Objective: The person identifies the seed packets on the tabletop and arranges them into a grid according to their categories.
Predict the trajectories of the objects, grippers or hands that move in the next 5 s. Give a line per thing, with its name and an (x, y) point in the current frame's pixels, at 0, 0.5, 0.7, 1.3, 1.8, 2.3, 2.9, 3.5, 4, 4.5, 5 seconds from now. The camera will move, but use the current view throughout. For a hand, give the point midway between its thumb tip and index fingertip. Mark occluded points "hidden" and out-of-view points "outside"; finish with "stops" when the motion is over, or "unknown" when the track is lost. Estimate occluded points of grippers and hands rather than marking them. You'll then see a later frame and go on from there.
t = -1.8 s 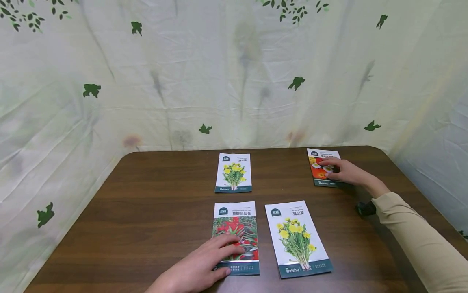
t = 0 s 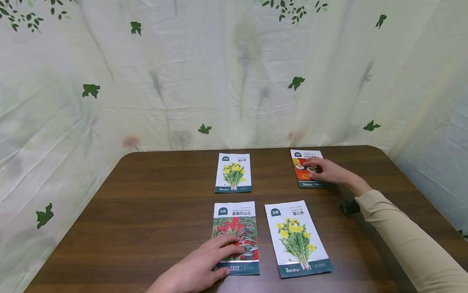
orange and red flower seed packet: (310, 168) (308, 169) (307, 169) (304, 170) (301, 170) (295, 171) (293, 170) (286, 171) (284, 172) (280, 172) (276, 173)
right hand: (299, 170) (296, 171) (296, 171) (293, 172) (290, 172) (285, 172) (282, 172) (276, 173) (273, 173) (268, 174) (265, 175)

